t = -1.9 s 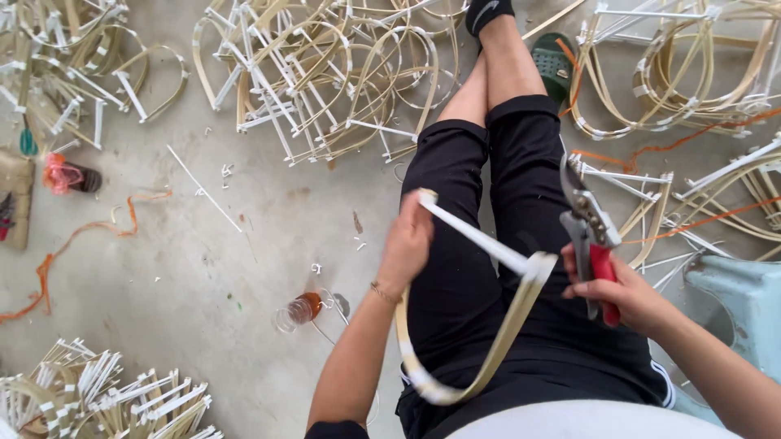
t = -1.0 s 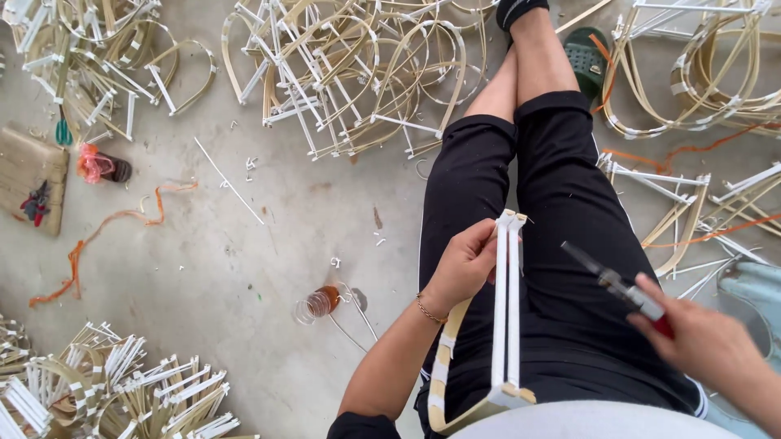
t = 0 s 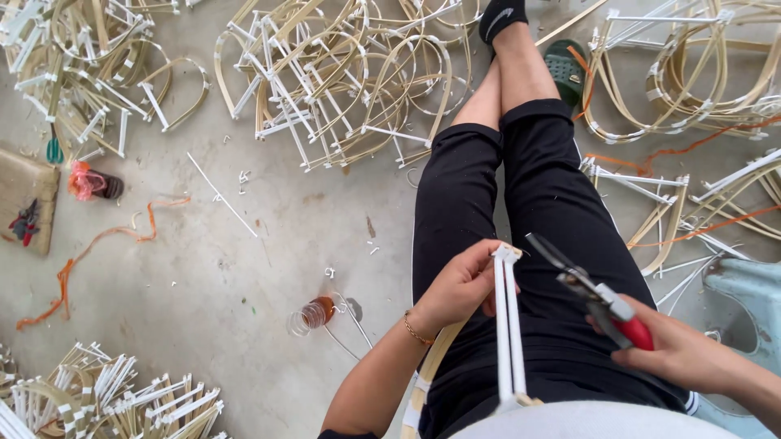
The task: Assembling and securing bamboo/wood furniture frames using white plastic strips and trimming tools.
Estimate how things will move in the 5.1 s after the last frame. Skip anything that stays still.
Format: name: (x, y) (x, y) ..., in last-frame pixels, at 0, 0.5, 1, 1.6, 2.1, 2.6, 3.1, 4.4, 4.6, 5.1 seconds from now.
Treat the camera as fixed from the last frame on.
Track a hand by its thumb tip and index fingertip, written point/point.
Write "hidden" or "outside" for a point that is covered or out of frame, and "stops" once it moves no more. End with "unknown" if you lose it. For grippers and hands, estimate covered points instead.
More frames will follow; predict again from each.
red-handled pruning shears: (600, 301) (589, 312) (577, 283) (541, 301) stops
D-shaped bamboo frame with white crossbar: (478, 341) (496, 339) (482, 344) (537, 224) (442, 112) hidden hidden hidden hidden hidden
D-shaped bamboo frame with white crossbar: (641, 207) (641, 207) (641, 207) (641, 207) (641, 207) (641, 207) (661, 136) (636, 223) (644, 209) (616, 210)
left hand: (504, 264)/(518, 254) (517, 274)/(526, 269) (507, 273)/(519, 269) (417, 162)/(407, 128) (396, 161)/(393, 139) (465, 204)/(448, 174) (524, 208)/(493, 162) (480, 257)/(473, 235) (491, 275)/(479, 248) (507, 288)/(491, 264)
right hand: (617, 356)/(595, 311) (606, 363)/(580, 285) (573, 311)/(578, 294) (553, 311)/(550, 245) (637, 209)/(633, 178) (568, 227)/(559, 227) (668, 232)/(657, 203) (653, 250)/(646, 212) (641, 235)/(628, 206) (626, 225)/(606, 207)

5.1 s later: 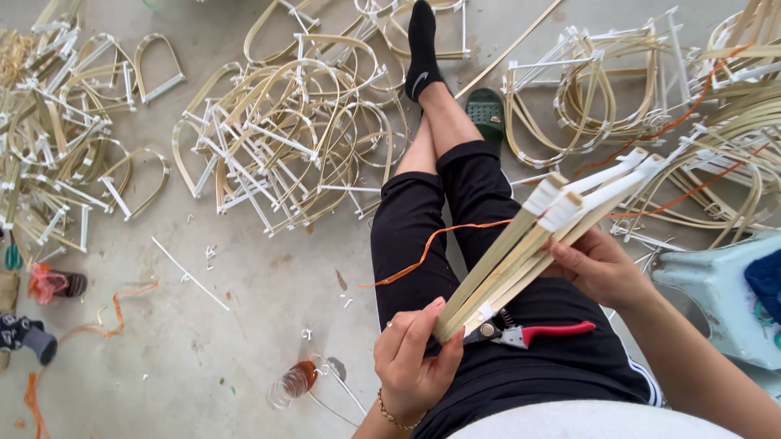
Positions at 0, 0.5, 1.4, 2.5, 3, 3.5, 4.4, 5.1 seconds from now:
red-handled pruning shears: (510, 332) (510, 332) (510, 332) (551, 338) (532, 329) (527, 227) (543, 321) (544, 321)
D-shaped bamboo frame with white crossbar: (543, 238) (475, 275) (390, 357) (482, 387) (480, 391) (448, 289) (459, 381) (461, 379)
left hand: (459, 326)/(439, 305) (389, 253)/(400, 253) (410, 275)/(410, 247) (484, 318)/(495, 313) (476, 317)/(486, 315) (386, 249)/(372, 217) (469, 289)/(481, 301) (472, 295)/(484, 286)
right hand: (562, 248)/(543, 234) (542, 328)/(525, 272) (549, 354)/(519, 281) (579, 392)/(542, 314) (546, 364)/(523, 320) (507, 276)/(499, 257) (563, 341)/(550, 316) (564, 374)/(527, 295)

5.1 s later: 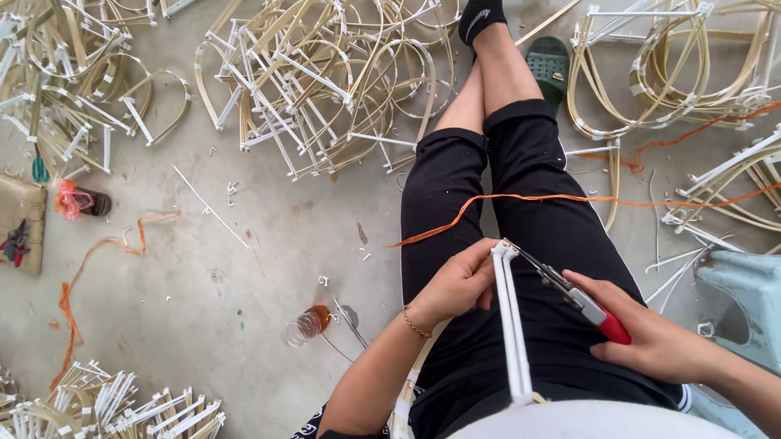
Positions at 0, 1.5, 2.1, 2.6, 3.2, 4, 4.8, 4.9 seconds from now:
red-handled pruning shears: (576, 296) (518, 285) stops
D-shaped bamboo frame with white crossbar: (476, 341) (475, 219) (512, 190) (527, 191) (510, 223) hidden hidden hidden
D-shaped bamboo frame with white crossbar: hidden hidden hidden hidden hidden (644, 59) (619, 57) (609, 48)
left hand: (501, 261)/(515, 253) (398, 170)/(395, 144) (434, 212)/(432, 195) (442, 208)/(439, 187) (440, 207)/(442, 185) (458, 182)/(433, 156) (457, 189)/(438, 173) (456, 187)/(438, 169)
right hand: (587, 352)/(560, 268) (541, 292)/(521, 255) (551, 252)/(541, 233) (575, 250)/(565, 226) (565, 279)/(567, 263) (643, 179)/(644, 162) (628, 84)/(634, 85) (625, 84)/(639, 86)

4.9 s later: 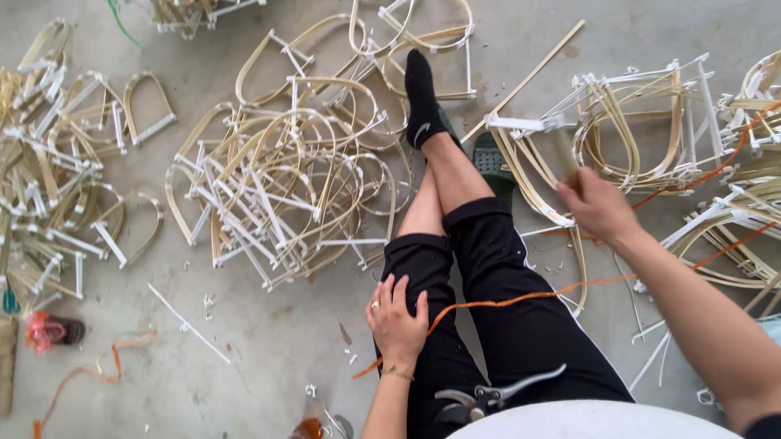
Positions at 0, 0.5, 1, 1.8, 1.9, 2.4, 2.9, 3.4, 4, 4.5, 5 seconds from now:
red-handled pruning shears: (494, 399) (494, 399) (494, 399) (494, 399) (494, 399) (494, 399) (494, 399) (494, 399) (494, 399) (575, 372) (566, 398)
D-shaped bamboo frame with white crossbar: (537, 165) (512, 296) (445, 340) (466, 355) (470, 358) (466, 366) (517, 327) (545, 374) (369, 423) outside outside
left hand: (422, 295)/(403, 278) (444, 300)/(442, 282) (433, 309)/(441, 304) (420, 305)/(422, 292) (420, 306)/(424, 294) (425, 309)/(426, 294) (466, 379)/(444, 330) outside/(490, 431) (420, 319)/(430, 322) (466, 350)/(478, 323) (488, 369)/(497, 357)
right hand: (560, 186)/(573, 186) (578, 359)/(566, 326) (531, 422)/(540, 396) (535, 425)/(523, 370) (539, 427)/(524, 374) outside/(509, 391) (564, 315)/(549, 295) (536, 332)/(515, 317) (538, 423)/(515, 338) (584, 427)/(566, 385) outside/(552, 364)

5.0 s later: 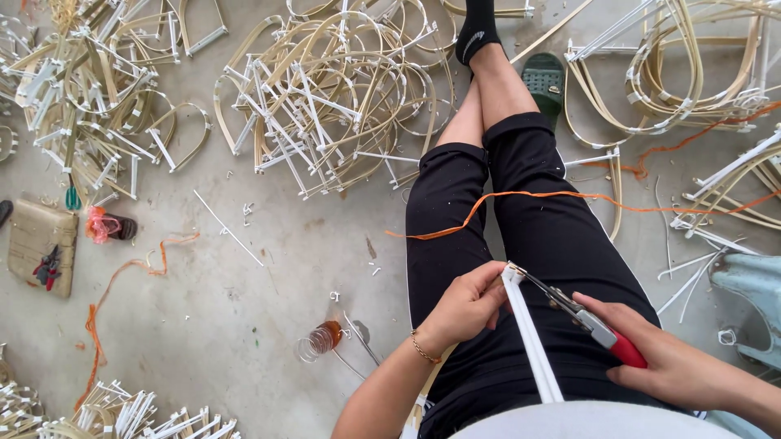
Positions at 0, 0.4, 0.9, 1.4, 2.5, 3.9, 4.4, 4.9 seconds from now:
red-handled pruning shears: (588, 320) (581, 317) (552, 295) (516, 320) (511, 312) stops
D-shaped bamboo frame with white crossbar: (494, 348) (501, 351) (389, 313) (347, 94) hidden hidden hidden hidden
D-shaped bamboo frame with white crossbar: (738, 183) (738, 183) (738, 183) (738, 183) (686, 107) (421, 205) (437, 195) (550, 221)
orange plastic string: (561, 194) (561, 194) (561, 194) (561, 194) (561, 194) (561, 194) (689, 113) (681, 221)
left hand: (511, 286)/(522, 278) (511, 288)/(523, 280) (409, 223)/(420, 219) (404, 186)/(375, 160) (472, 202)/(459, 180) (442, 203)/(444, 189) (440, 217)/(447, 205) (491, 227)/(495, 216)
right hand: (613, 378)/(577, 295) (599, 365)/(569, 290) (573, 334)/(548, 282) (553, 336)/(515, 305) (711, 122)/(737, 120) (526, 258)/(529, 219) (642, 178)/(645, 166) (498, 274)/(505, 261)

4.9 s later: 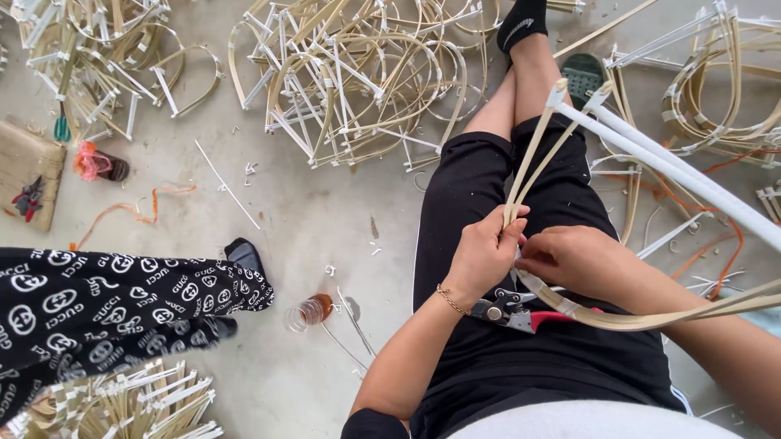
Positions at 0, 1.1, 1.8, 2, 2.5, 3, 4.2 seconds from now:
red-handled pruning shears: (515, 313) (515, 313) (594, 277) (761, 247) outside (661, 265) hidden
D-shaped bamboo frame with white crossbar: (622, 226) (549, 158) (386, 205) (377, 238) (424, 253) (443, 213) (539, 235)
left hand: (522, 221)/(526, 209) (469, 188)/(475, 181) (396, 221)/(406, 213) (391, 226)/(403, 215) (414, 234)/(423, 222) (427, 211)/(440, 202) (435, 163)/(416, 129)
right hand: (520, 269)/(528, 257) (640, 252)/(604, 195) (622, 313)/(608, 275) (683, 289)/(676, 259) (693, 290)/(696, 220) (687, 290)/(704, 235) (594, 248)/(591, 188)

